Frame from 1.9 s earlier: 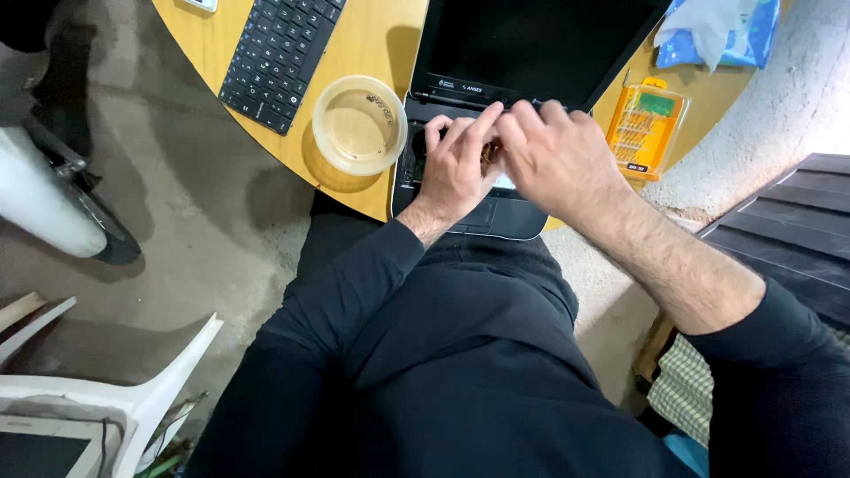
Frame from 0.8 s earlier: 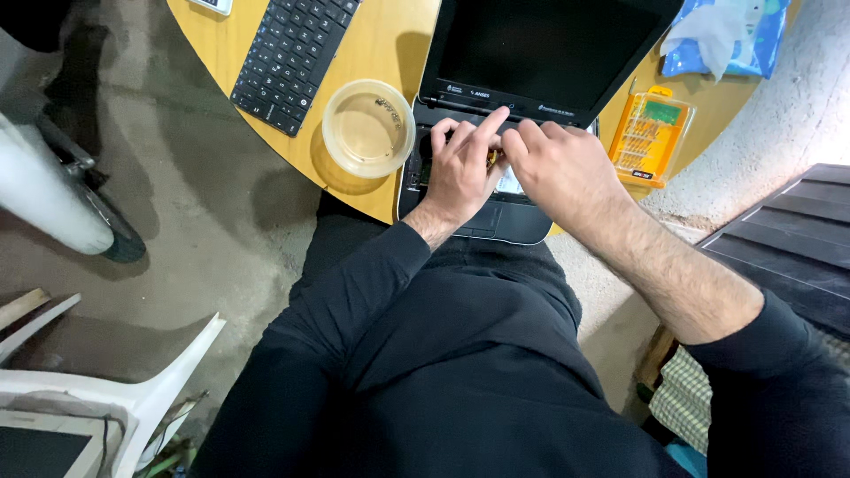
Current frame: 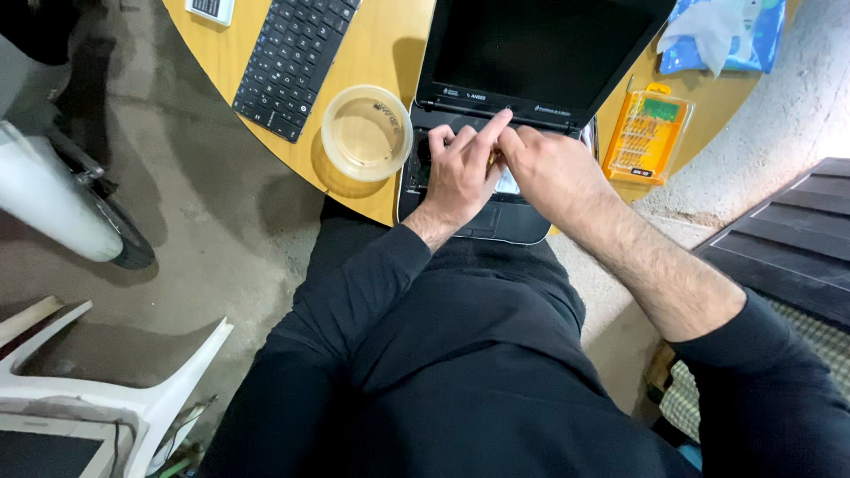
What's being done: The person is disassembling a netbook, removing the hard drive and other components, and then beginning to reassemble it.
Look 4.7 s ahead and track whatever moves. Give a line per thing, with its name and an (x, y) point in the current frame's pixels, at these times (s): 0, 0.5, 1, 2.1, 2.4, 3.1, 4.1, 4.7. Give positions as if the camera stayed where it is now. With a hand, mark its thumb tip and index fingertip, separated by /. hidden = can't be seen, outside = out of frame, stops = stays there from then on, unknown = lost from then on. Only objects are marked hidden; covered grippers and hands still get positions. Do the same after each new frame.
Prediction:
red and orange screwdriver: (497, 157) (498, 162) (522, 240) (402, 146) (403, 146) (423, 130) (437, 136) (482, 173)
left hand: (504, 150)/(507, 112) (509, 151)/(511, 114) (475, 238)/(474, 207) (394, 161)/(315, 104) (391, 160)/(324, 105) (372, 145)/(318, 118) (375, 150)/(336, 136) (418, 185)/(377, 171)
right hand: (509, 147)/(509, 143) (517, 150)/(513, 149) (510, 244)/(517, 226) (391, 154)/(391, 142) (392, 153)/(395, 143) (442, 118)/(425, 118) (458, 123)/(442, 120) (493, 167)/(481, 158)

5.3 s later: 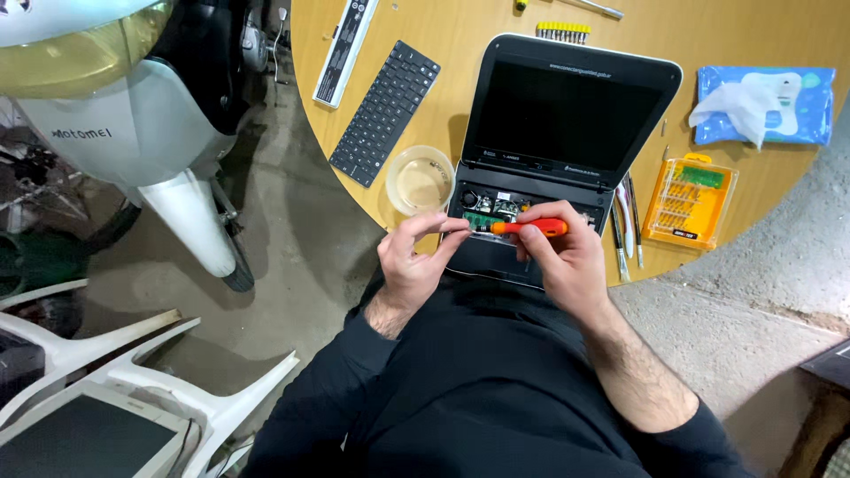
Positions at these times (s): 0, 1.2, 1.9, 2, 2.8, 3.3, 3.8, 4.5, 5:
red and orange screwdriver: (523, 227) (548, 246) (547, 246) (547, 246) (592, 247) (552, 254) (581, 257) (584, 254) (585, 281)
left hand: (470, 225)/(450, 215) (497, 237)/(484, 223) (487, 236)/(481, 221) (486, 235)/(481, 221) (510, 261)/(506, 262) (514, 258)/(511, 255) (511, 254)/(504, 254) (512, 251)/(501, 254) (514, 277)/(507, 262)
right hand: (525, 227)/(519, 216) (553, 249)/(550, 237) (552, 249)/(550, 237) (552, 250)/(549, 238) (593, 251)/(594, 236) (546, 260)/(548, 244) (580, 262)/(581, 247) (591, 256)/(587, 247) (597, 280)/(588, 275)

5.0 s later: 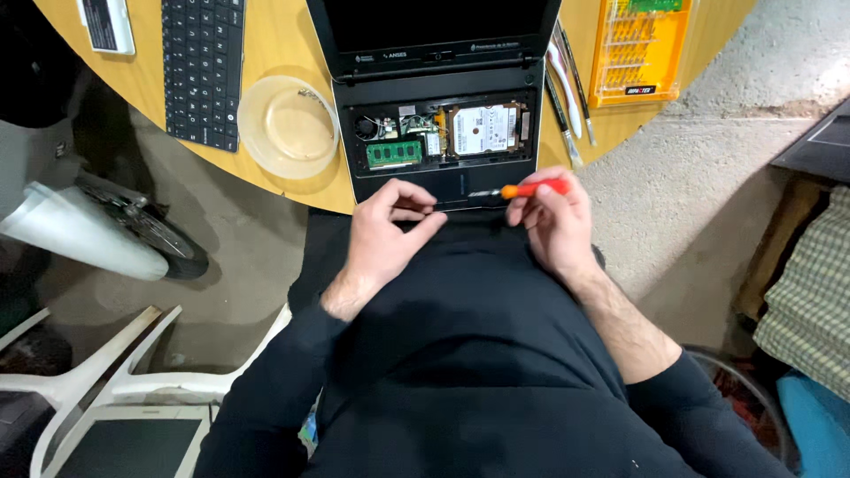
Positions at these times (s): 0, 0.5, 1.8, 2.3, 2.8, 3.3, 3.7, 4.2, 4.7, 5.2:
red and orange screwdriver: (526, 190) (508, 201) (502, 187) (433, 142) (371, 113) (334, 118) (337, 116) (340, 115) (441, 220) (439, 232)
left hand: (442, 217)/(430, 201) (453, 214)/(439, 208) (297, 138)/(292, 146) (298, 135)/(280, 133) (373, 195)/(361, 198) (397, 212)/(370, 188) (403, 211)/(377, 186) (403, 213)/(377, 188) (395, 224)/(396, 223) (391, 245)/(391, 254)
right hand: (539, 186)/(530, 181) (521, 199)/(511, 189) (512, 182)/(500, 177) (430, 151)/(426, 128) (379, 117)/(361, 105) (342, 113)/(349, 120) (344, 110)/(354, 114) (349, 117)/(349, 110) (446, 223)/(434, 209) (438, 240)/(432, 221)

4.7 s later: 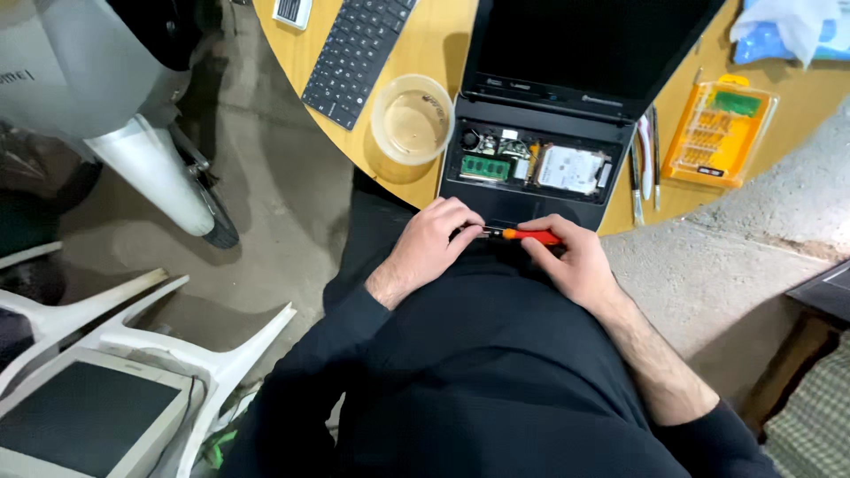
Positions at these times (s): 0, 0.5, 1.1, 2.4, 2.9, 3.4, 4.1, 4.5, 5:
red and orange screwdriver: (523, 235) (521, 244) (554, 217) (433, 152) (430, 152) (562, 166) (633, 223) (657, 238) (639, 246)
left hand: (481, 227)/(481, 227) (475, 243)/(470, 252) (460, 224)/(457, 182) (430, 163)/(359, 97) (428, 166)/(374, 97) (434, 152)/(358, 108) (513, 223)/(495, 214) (497, 238)/(497, 210) (533, 239)/(532, 218)
right hand: (527, 238)/(519, 223) (517, 251)/(517, 232) (552, 220)/(555, 210) (424, 160)/(420, 145) (419, 160)/(418, 144) (574, 162)/(558, 155) (633, 220)/(634, 215) (656, 234)/(657, 230) (632, 239)/(637, 234)

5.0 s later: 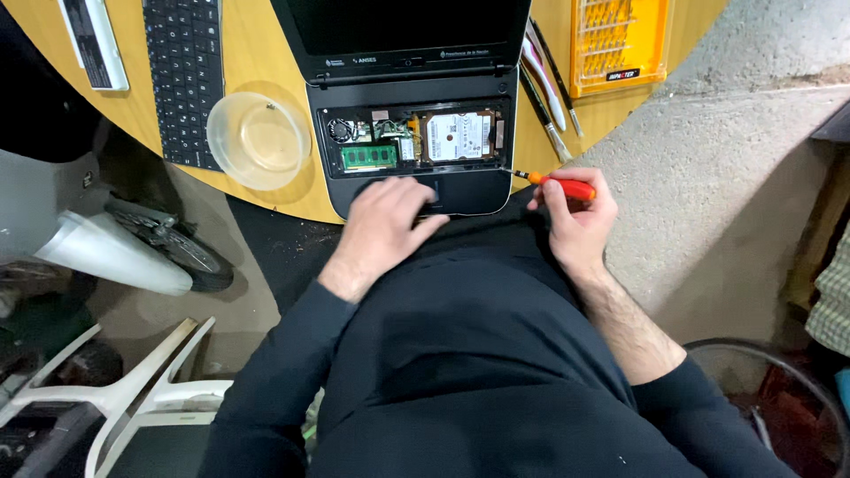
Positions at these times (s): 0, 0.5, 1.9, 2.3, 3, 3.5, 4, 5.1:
red and orange screwdriver: (558, 186) (544, 188) (529, 190) (531, 189) (518, 173) (524, 170) (503, 177) (506, 176)
left hand: (442, 219)/(431, 200) (482, 220)/(472, 206) (488, 214)/(482, 192) (488, 214)/(479, 194) (497, 198)/(483, 149) (492, 199)/(481, 149) (495, 191)/(480, 136) (503, 184)/(494, 129)
right hand: (548, 181)/(553, 173) (529, 182)/(539, 176) (513, 181)/(521, 179) (515, 181)/(523, 179) (519, 174)/(519, 171) (518, 170)/(532, 171) (508, 179)/(520, 183) (513, 186)/(524, 187)

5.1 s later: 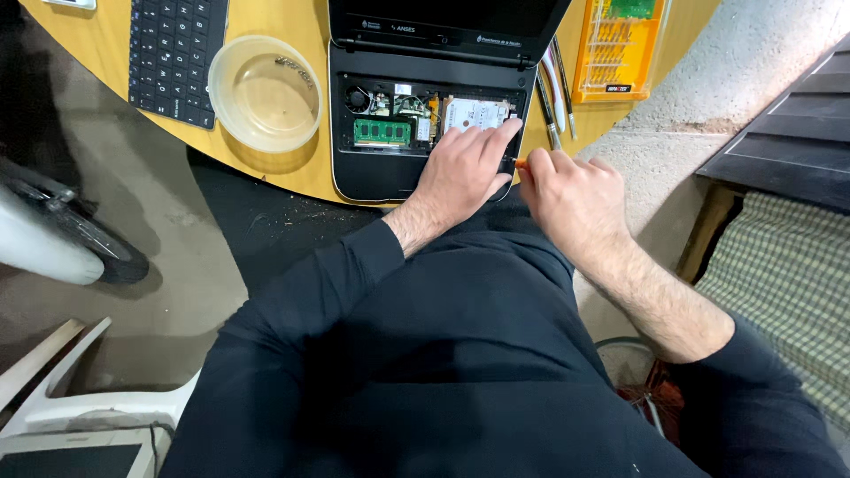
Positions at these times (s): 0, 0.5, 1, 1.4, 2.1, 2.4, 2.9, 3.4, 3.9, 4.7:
red and orange screwdriver: (525, 165) (525, 162) (541, 168) (547, 179) (541, 182) (540, 183) (540, 183) (538, 183) (537, 185) (537, 172)
left hand: (508, 176)/(518, 118) (505, 175)/(517, 119) (505, 174)/(519, 120) (493, 180)/(511, 135) stops

